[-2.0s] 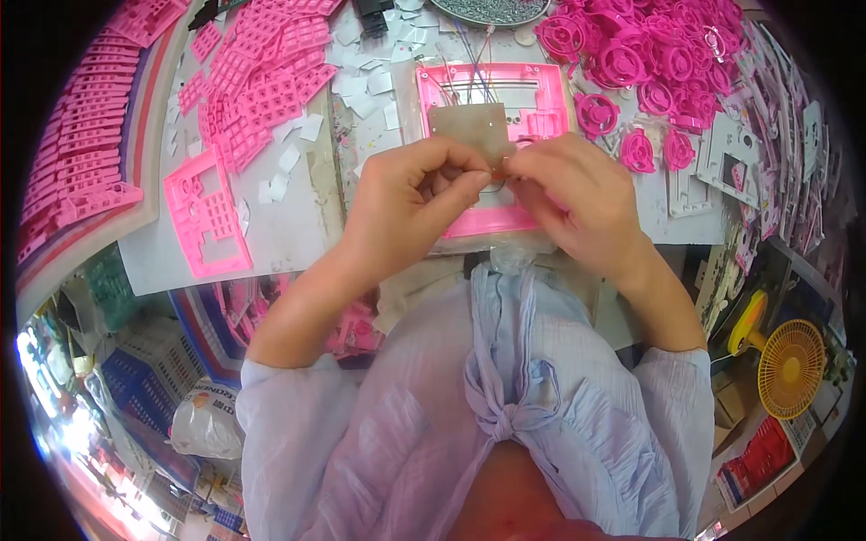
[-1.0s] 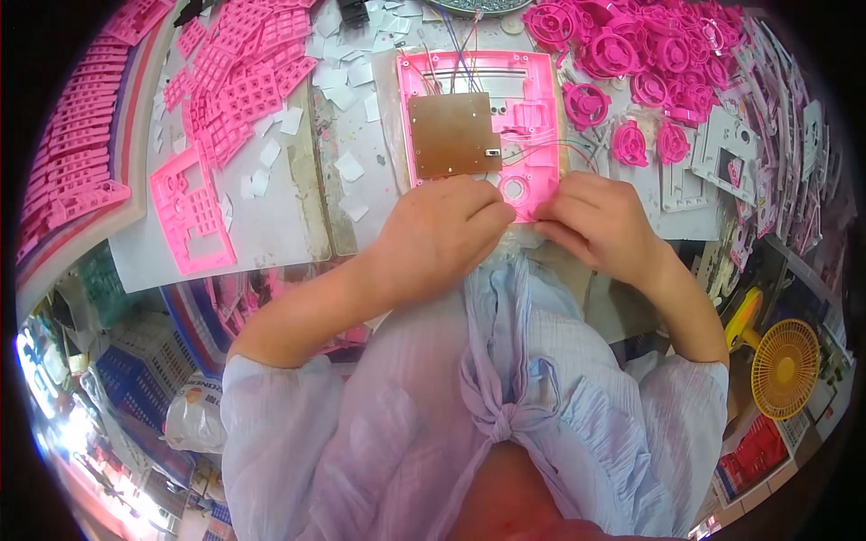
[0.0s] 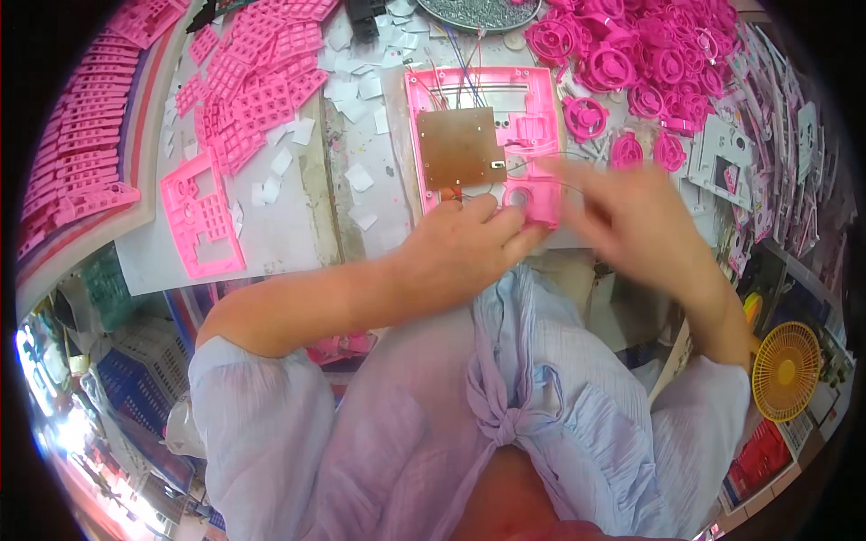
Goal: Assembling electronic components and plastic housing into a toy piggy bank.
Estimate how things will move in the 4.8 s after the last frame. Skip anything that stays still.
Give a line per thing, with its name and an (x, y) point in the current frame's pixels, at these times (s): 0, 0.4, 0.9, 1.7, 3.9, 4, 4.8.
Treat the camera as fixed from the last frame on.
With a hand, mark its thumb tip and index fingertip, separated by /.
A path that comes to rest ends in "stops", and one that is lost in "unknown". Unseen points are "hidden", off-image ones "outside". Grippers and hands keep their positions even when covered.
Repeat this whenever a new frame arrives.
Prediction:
left hand: (499, 253)/(536, 229) (478, 150)/(486, 123) (472, 87)/(459, 77) (462, 89)/(468, 83) (490, 137)/(492, 123) (492, 133)/(492, 118) (491, 109)/(479, 100)
right hand: (565, 210)/(546, 166) (492, 92)/(511, 96) (500, 126)/(492, 112) (518, 105)/(520, 61) (537, 147)/(537, 137) (541, 145)/(540, 134) (525, 135)/(521, 117)

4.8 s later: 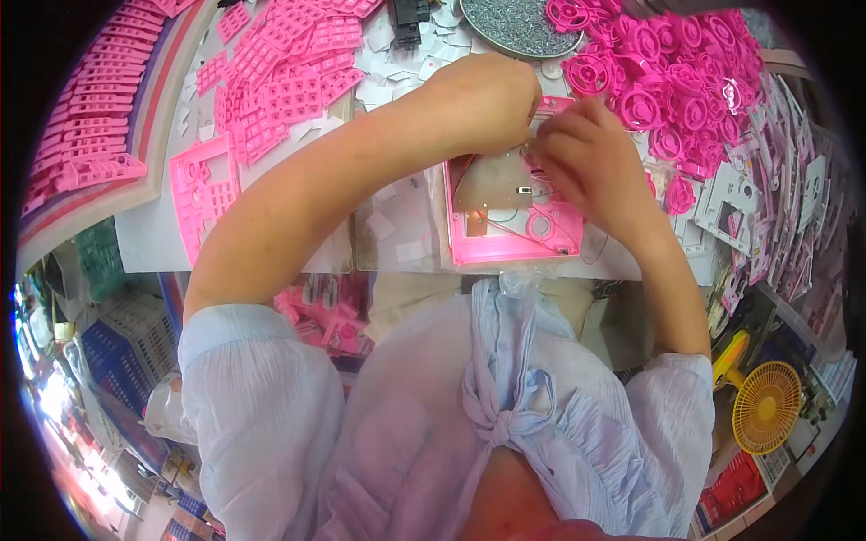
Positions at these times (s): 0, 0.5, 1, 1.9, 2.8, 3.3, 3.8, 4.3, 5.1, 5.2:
black plastic feeder module: (405, 22) (405, 22) (405, 22) (405, 22) (405, 22) (405, 22) outside (512, 168) stops
left hand: (513, 133)/(502, 123) (513, 133)/(503, 124) (511, 129)/(502, 122) (457, 97)/(441, 86) (483, 120)/(471, 95) (485, 134)/(490, 126) (465, 146)/(467, 139) (458, 136)/(460, 127) (489, 164)/(488, 150) (496, 153)/(491, 142)
right hand: (544, 164)/(543, 146) (561, 181)/(546, 168) (553, 184)/(536, 160) (554, 182)/(539, 162) (506, 105)/(497, 89) (532, 111)/(505, 76) (432, 10)/outside (521, 187)/(509, 126) (536, 194)/(531, 154) (535, 194)/(530, 155)

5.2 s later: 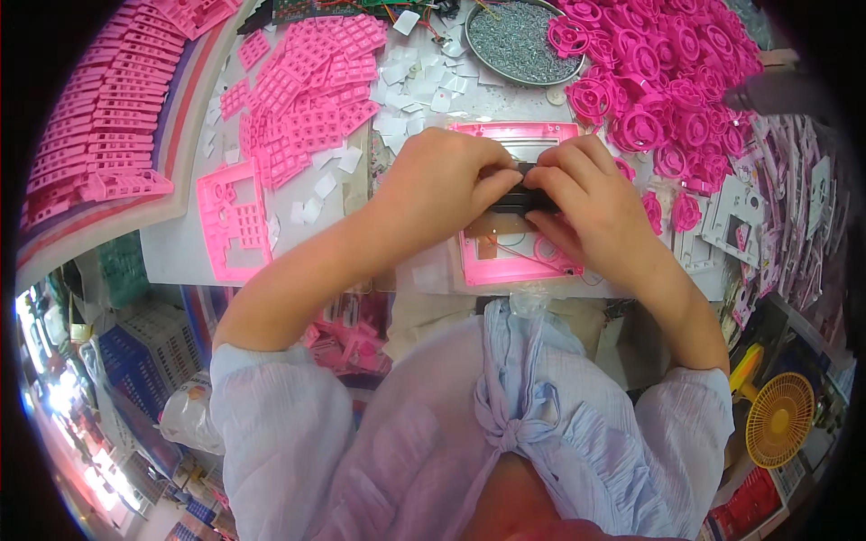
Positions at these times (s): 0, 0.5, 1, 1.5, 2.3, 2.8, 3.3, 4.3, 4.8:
pink housing panel with circuit board: (518, 219) (518, 219) (518, 219) (518, 219) (518, 219) (518, 219) (518, 219) (515, 200) (525, 200)
black plastic feeder module: (525, 192) (541, 192) (524, 191) (524, 191) (535, 191) (530, 196) (537, 199) (511, 140) (511, 138)
gray electric screwdriver: (792, 95) (791, 123) (785, 166) (764, 235) (740, 209) (703, 216) (711, 145) (722, 67) (721, 27)
left hand: (504, 180)/(500, 170) (525, 170)/(515, 160) (536, 47)/(525, 38) (529, 206)/(540, 192) (506, 209)/(509, 167) (506, 220)/(508, 177) (501, 220)/(503, 180) (497, 209)/(486, 143) (512, 41)/(505, 37)
right hand: (541, 218)/(535, 182) (573, 193)/(576, 149) unknown

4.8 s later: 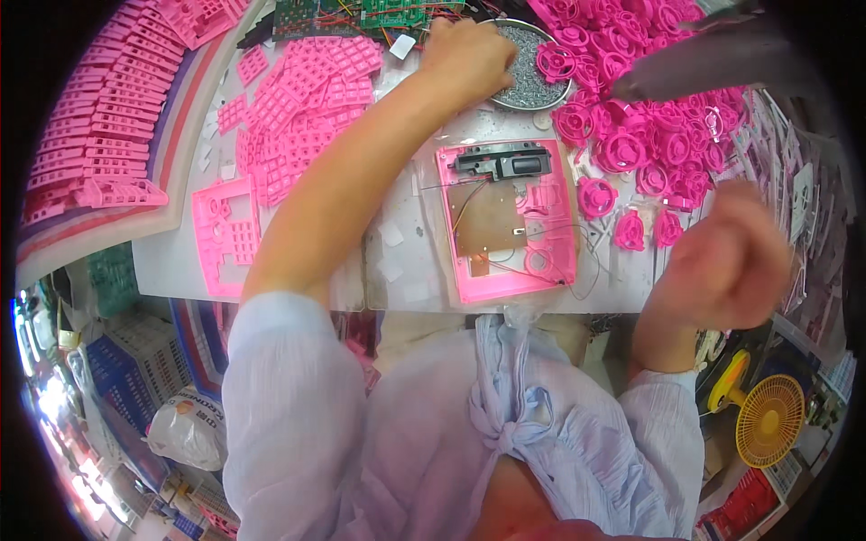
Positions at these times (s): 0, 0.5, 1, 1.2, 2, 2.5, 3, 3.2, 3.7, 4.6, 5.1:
pink housing panel with circuit board: (506, 220) (506, 220) (506, 220) (506, 220) (529, 219) hidden hidden hidden hidden hidden hidden
brown circuit board with wires: (486, 218) (486, 218) (486, 218) (486, 218) (507, 224) hidden hidden hidden hidden hidden hidden
gray electric screwdriver: (704, 61) (702, 66) (747, 184) (743, 188) (651, 68) (728, 67) stops
magenta round knob: hidden hidden hidden hidden hidden (643, 116) (528, 237) (508, 225) (526, 222) (510, 232) (476, 222)
yellow plastic-wrapped support pad: hidden hidden hidden hidden hidden (516, 212) (516, 212) (516, 212) (501, 208) stops
left hand: (506, 67)/(499, 62) (523, 72)/(503, 69) (533, 197)/(535, 190) (534, 188)/(535, 173) (491, 180)/(496, 145) (323, 348)/(321, 306) (512, 251)/(516, 228) (503, 264)/(510, 248) (491, 308)/(511, 242) (216, 16)/(210, 21) (170, 145)/(172, 101)
right hand: (670, 198)/(714, 149) (657, 53)/outside (684, 185)/(654, 51) (666, 160)/(645, 53) (612, 70)/(590, 39) (650, 129)/(656, 117) (572, 220)/(571, 204) (543, 233)/(545, 224) (543, 216)/(550, 208) (532, 230)/(530, 214) (770, 203)/(781, 190)

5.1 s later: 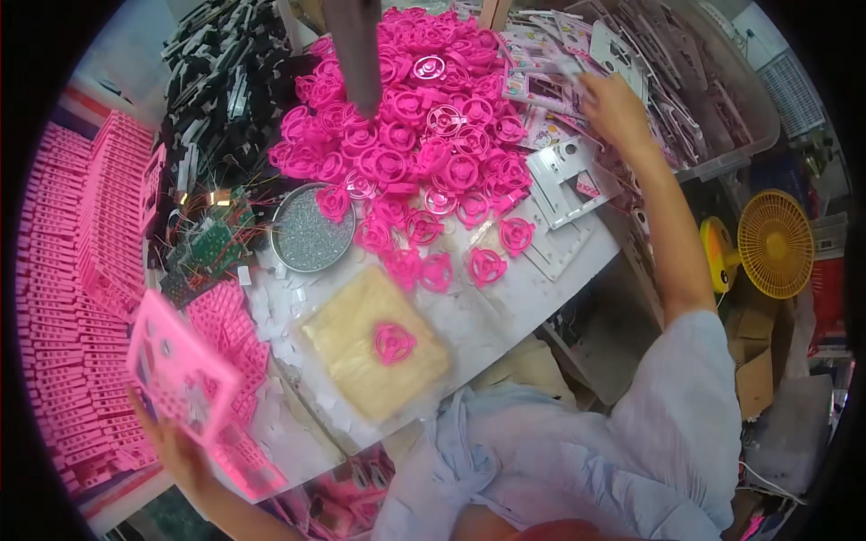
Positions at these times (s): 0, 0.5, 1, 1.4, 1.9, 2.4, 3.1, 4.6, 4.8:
pink housing panel with keypad holes: (183, 368) (333, 348) (362, 327) (335, 319) (336, 323) (343, 322) (332, 335) (356, 346) (375, 349)
printed cartoon faceplate: (548, 89) (510, 145) (350, 350) (336, 354) (330, 353) (334, 357) (335, 351) hidden hidden
left hand: (163, 418)/(146, 388) (274, 399)/(298, 365) (316, 378)/(313, 346) (350, 365)/(265, 342) (345, 365)/(266, 344) (352, 365)/(274, 346) (278, 358)/(273, 342) (327, 384)/(315, 364) (370, 410)/(375, 382)
right hand: (591, 96)/(589, 73) (579, 140)/(528, 112) (388, 306)/(350, 232) (354, 349)/(334, 302) (348, 366)/(322, 315) (352, 379)/(320, 321) (367, 364)/(332, 319) (405, 301)/(376, 285) (432, 335)/(397, 314)

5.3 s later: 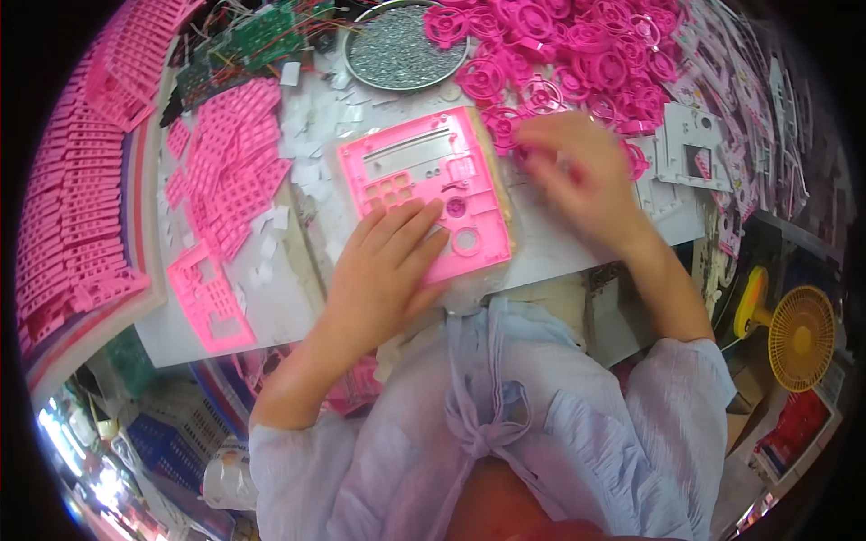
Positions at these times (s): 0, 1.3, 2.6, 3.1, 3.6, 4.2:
gray electric screwdriver: hidden hidden hidden hidden outside (617, 134)
left hand: (436, 286)/(446, 230) (444, 283)/(447, 231) (459, 287)/(456, 222) (455, 284)/(460, 222) (436, 44)/(421, 50) (450, 199)/(454, 189)
right hand: (534, 163)/(524, 134) (468, 198)/(472, 190) (478, 202)/(474, 187) (505, 165)/(506, 138) outside (634, 213)/(576, 101)

